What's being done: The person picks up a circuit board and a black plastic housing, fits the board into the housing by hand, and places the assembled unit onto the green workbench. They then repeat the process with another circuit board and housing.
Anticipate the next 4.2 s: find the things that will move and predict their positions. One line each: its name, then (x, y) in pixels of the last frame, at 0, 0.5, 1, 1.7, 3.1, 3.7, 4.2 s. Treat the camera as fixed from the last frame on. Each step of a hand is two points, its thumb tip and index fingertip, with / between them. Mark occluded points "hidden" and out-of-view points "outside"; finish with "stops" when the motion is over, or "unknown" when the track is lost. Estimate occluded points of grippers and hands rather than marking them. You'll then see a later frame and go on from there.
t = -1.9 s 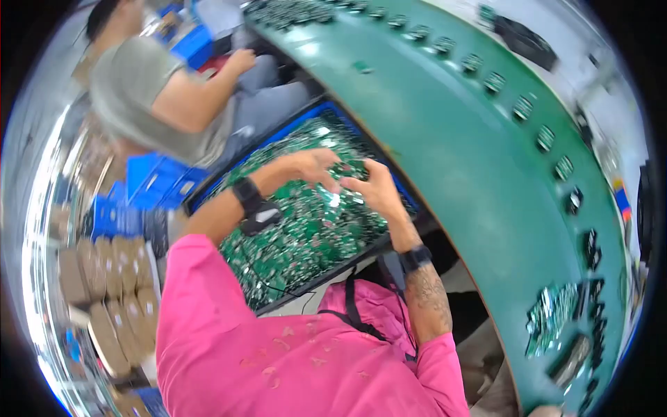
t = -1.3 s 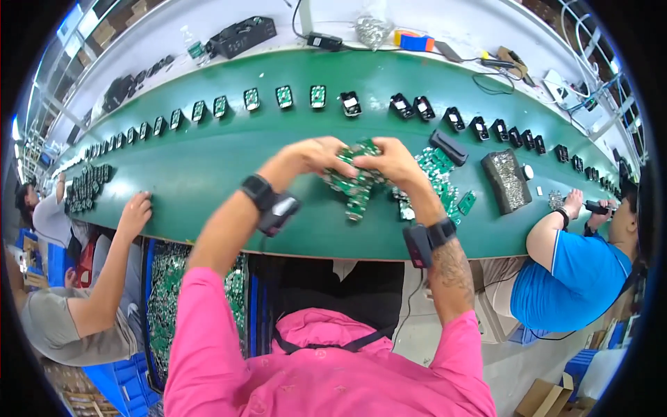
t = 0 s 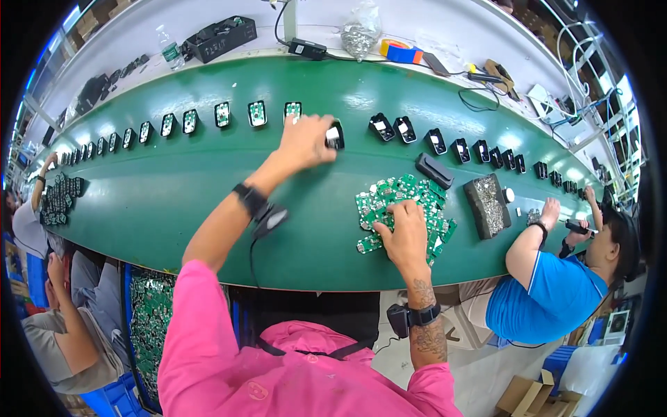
black plastic housing: (333, 136) (321, 219) (321, 219) (321, 219) (289, 241) (300, 250) (304, 254)
green circuit board: hidden (337, 260) (321, 219) (325, 218) (347, 230) (324, 267) (325, 268)
left hand: (330, 153)/(329, 124) (327, 265)/(322, 244) (275, 245)/(287, 240) (284, 249)/(291, 243) (298, 237)/(296, 219) (309, 248)/(308, 232) (305, 258)/(312, 235)
right hand: (380, 227)/(391, 212) (344, 266)/(346, 250) (335, 219)/(337, 226) (337, 217)/(342, 225) (359, 238)/(355, 242) unknown

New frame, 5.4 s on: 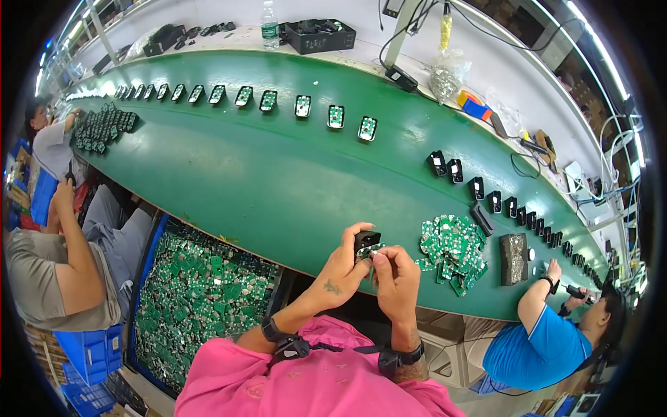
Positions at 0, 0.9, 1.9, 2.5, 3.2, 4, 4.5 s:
black plastic housing: (366, 243) (381, 258) (384, 257) (374, 250) (407, 273) (392, 268) (392, 263)
green circuit board: (370, 251) (383, 267) (388, 267) (377, 259) (406, 276) (391, 268) (392, 263)
left hand: (369, 260)/(366, 227) (374, 275)/(382, 240) (385, 279)/(386, 237) (383, 262)/(383, 223) (392, 280)/(411, 247) (386, 264)/(393, 244) (389, 260)/(396, 241)
right hand: (375, 256)/(374, 256) (389, 274)/(392, 275) (402, 268)/(399, 267) (386, 261)/(381, 264) (412, 274)/(409, 277) (396, 266)/(398, 268) (399, 260)/(404, 241)

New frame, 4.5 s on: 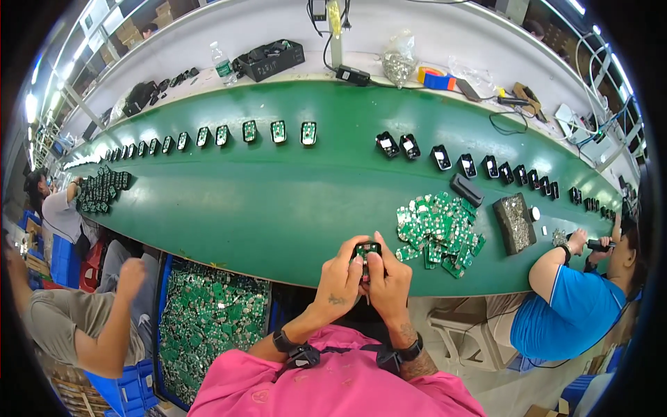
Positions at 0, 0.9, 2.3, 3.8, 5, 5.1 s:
black plastic housing: (366, 259) (329, 137) stops
green circuit board: (366, 259) (329, 137) stops
black plastic housing: (388, 144) (388, 144) (390, 248) (378, 267) (363, 271) (365, 270)
green circuit board: hidden hidden (388, 252) (383, 282) (373, 280) (376, 280)
left hand: (358, 256)/(363, 236) (387, 165)/(363, 129) (387, 272)/(386, 218) (373, 291)/(371, 232) (371, 298)/(365, 253) (371, 294)/(364, 251)
right hand: (372, 255)/(375, 235) (426, 231)/(436, 232) (402, 244)/(410, 240) (391, 287)/(394, 287) (383, 278)/(380, 278) (381, 279)/(378, 281)

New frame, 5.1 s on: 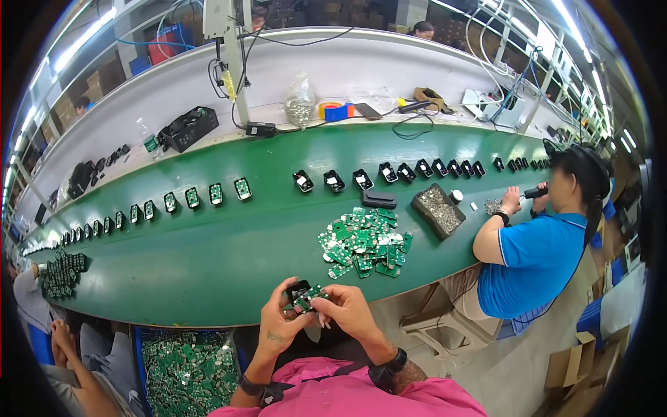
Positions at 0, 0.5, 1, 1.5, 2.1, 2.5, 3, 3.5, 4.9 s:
black plastic housing: (298, 294) (310, 297) (312, 295) (313, 297) (297, 269) (265, 194) (256, 189) stops
green circuit board: (308, 299) (307, 308) (314, 298) (313, 297) (297, 269) (265, 194) (256, 189) stops
black plastic housing: (302, 181) (302, 181) (302, 181) (302, 181) (302, 181) (302, 181) (302, 181) (289, 187) (272, 284)
left hand: (314, 315)/(296, 280) (312, 304)/(304, 279) (307, 306)/(307, 280) (305, 298)/(305, 277) (293, 269)/(293, 254) (265, 195)/(264, 186) (259, 184)/(253, 167) (302, 203)/(283, 180) (303, 304)/(288, 264)
right hand: (316, 298)/(315, 301) (311, 307)/(316, 313) (320, 294)/(325, 298) (317, 291)/(321, 283) (302, 261)/(300, 249) (296, 288)/(298, 279) (297, 287)/(299, 285) (298, 285)/(300, 283) (310, 292)/(302, 267)

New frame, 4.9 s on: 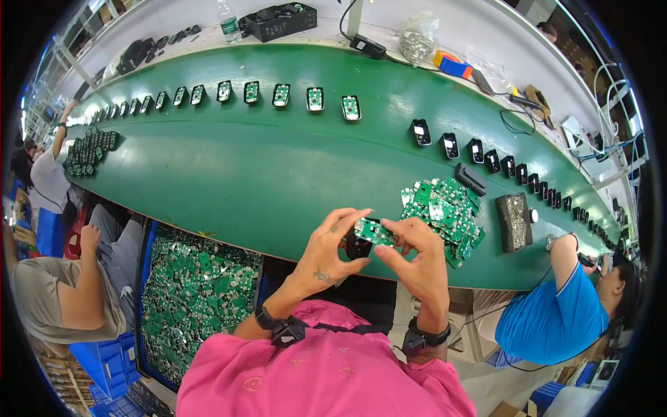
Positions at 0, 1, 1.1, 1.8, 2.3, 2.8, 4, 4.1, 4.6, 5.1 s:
black plastic housing: (360, 243) (371, 241) (371, 241) (369, 241) (365, 245) (367, 246) (374, 247) (377, 249) stops
green circuit board: (375, 232) (368, 248) (368, 249) (379, 243) (373, 248) (375, 248) (373, 257) (375, 256) (379, 250) (379, 243)
left hand: (364, 261)/(367, 211) (369, 257)/(372, 212) (369, 257)/(373, 212) (367, 257)/(367, 211) (363, 258)/(368, 212) (364, 258)/(375, 217) (371, 255)/(374, 219) (368, 253)/(373, 218) (366, 257)/(381, 223) (368, 241)/(375, 219)
right hand: (381, 254)/(385, 223) (374, 251)/(373, 243) (373, 250)/(372, 243) (378, 254)/(376, 253) (380, 256)/(383, 257) (379, 257)/(381, 255) (381, 257)/(382, 270) (379, 257)/(380, 267) (390, 247)/(390, 255) (385, 239)/(387, 225)

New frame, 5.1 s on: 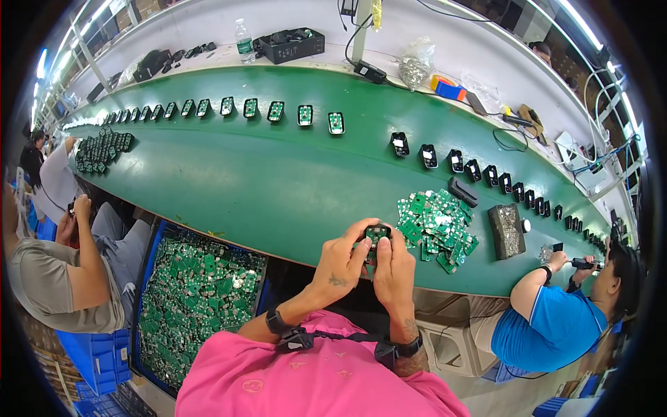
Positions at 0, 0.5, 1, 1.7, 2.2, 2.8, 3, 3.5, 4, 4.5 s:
black plastic housing: (336, 123) (336, 123) (336, 123) (357, 128) stops
green circuit board: (336, 123) (336, 123) (336, 123) (357, 128) stops
black plastic housing: (400, 144) (400, 144) (400, 144) (400, 144) (410, 137) (410, 218) (403, 257) (392, 274) (405, 243) (401, 239)
green circuit board: hidden hidden hidden hidden (404, 239) (433, 241) (423, 250) (398, 267) (397, 262) (415, 270)
left hand: (366, 240)/(373, 221) (362, 237)/(369, 219) (362, 243)/(367, 223) (350, 126)/(350, 113) (390, 162)/(383, 135) (395, 251)/(405, 215) (383, 281)/(401, 250) (374, 290)/(409, 254) (391, 273)/(411, 240) (386, 261)/(397, 218)
right hand: (382, 239)/(384, 228) (376, 234)/(377, 218) (377, 241)/(380, 219) (352, 247)/(355, 242) (400, 246)/(412, 237) (435, 246)/(440, 235) (425, 257)/(430, 247) (413, 282)/(407, 269) (414, 275)/(407, 257) (425, 267)/(428, 253)

